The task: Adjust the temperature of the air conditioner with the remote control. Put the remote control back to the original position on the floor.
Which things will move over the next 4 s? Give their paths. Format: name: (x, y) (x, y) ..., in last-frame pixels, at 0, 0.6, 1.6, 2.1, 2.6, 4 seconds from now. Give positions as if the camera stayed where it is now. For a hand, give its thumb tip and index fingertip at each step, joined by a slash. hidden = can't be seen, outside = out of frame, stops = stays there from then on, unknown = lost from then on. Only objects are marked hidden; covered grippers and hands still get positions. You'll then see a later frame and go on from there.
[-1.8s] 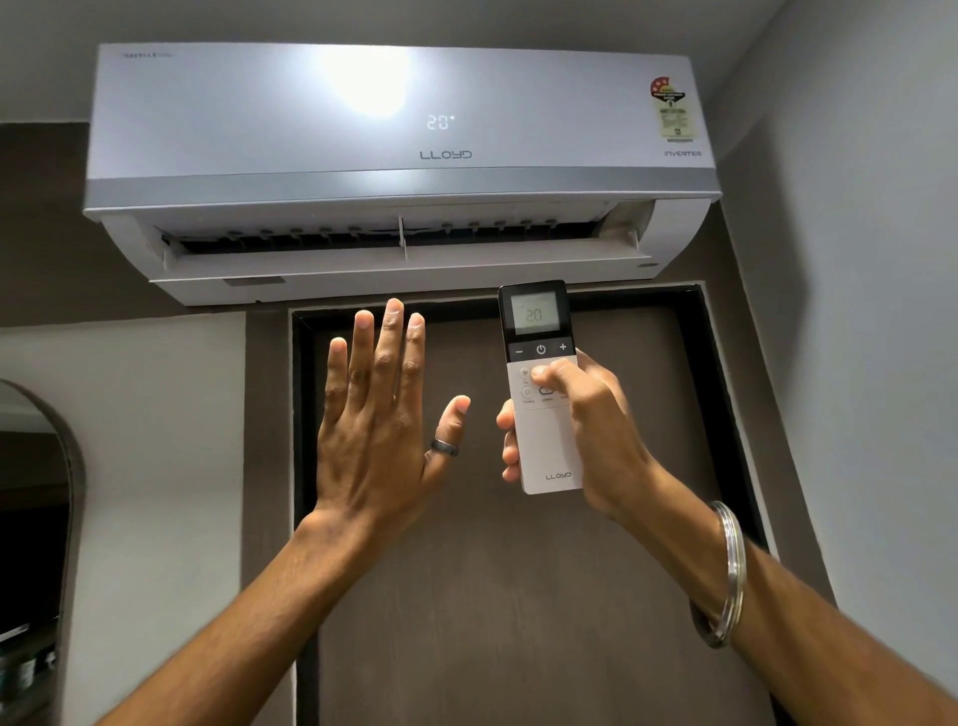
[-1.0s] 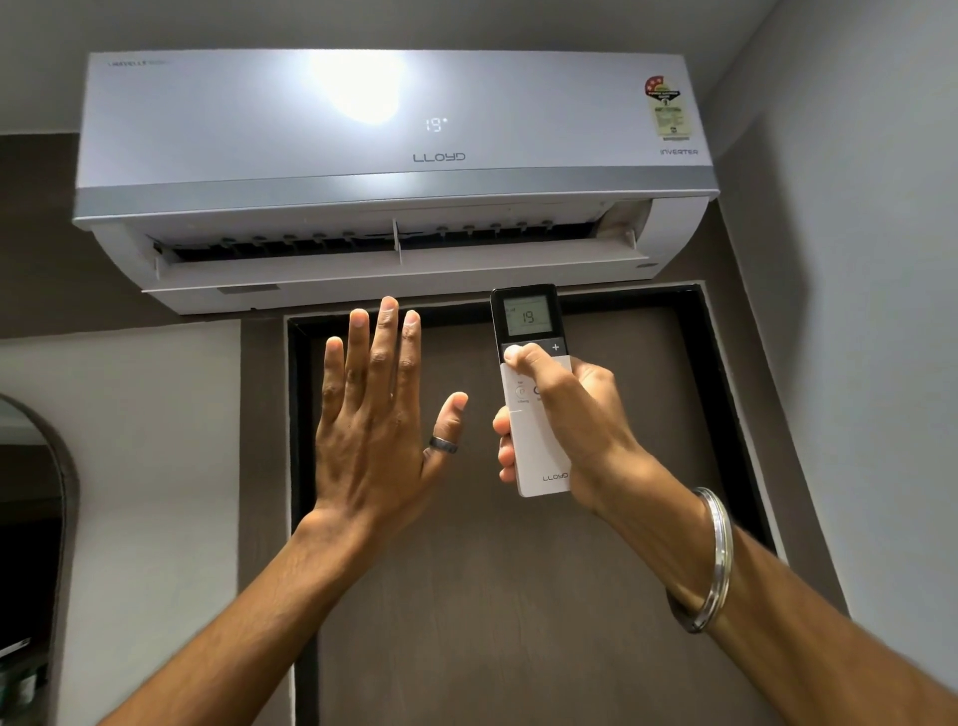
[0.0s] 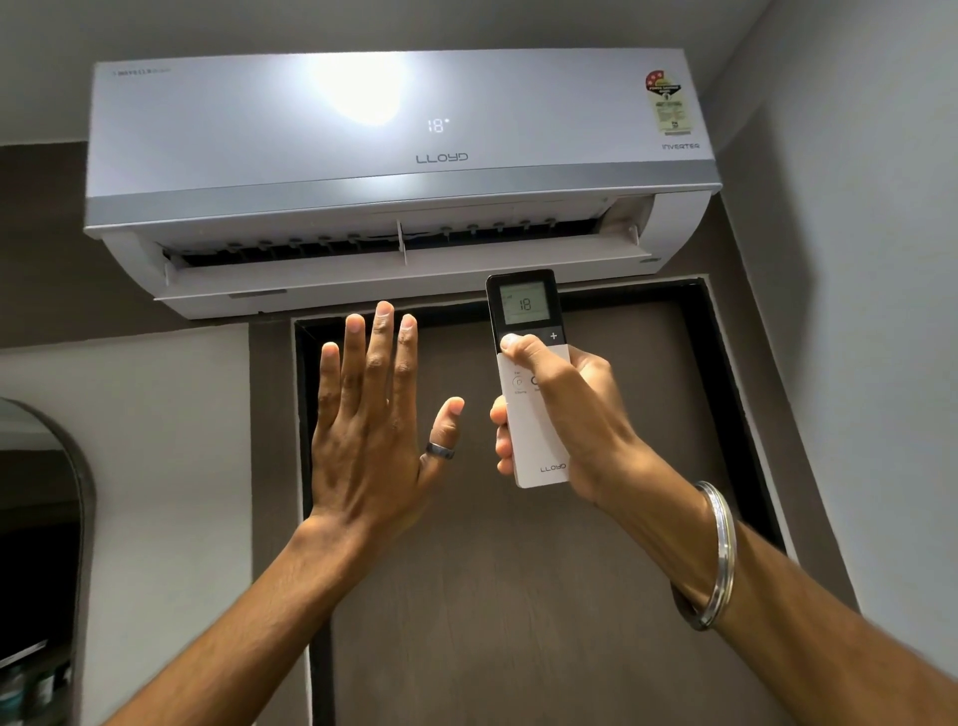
white and black AC remote control: (533, 379) (532, 374) (540, 372) (530, 373) (593, 458) hidden
left hand: (449, 395)/(395, 318) (436, 392)/(382, 312) (448, 390)/(390, 314) (448, 393)/(393, 319) (483, 479)/(427, 403) outside
right hand: (506, 336)/(510, 365) (504, 330)/(508, 359) (513, 333)/(518, 361) (507, 333)/(508, 361) (551, 444)/(592, 431) unknown

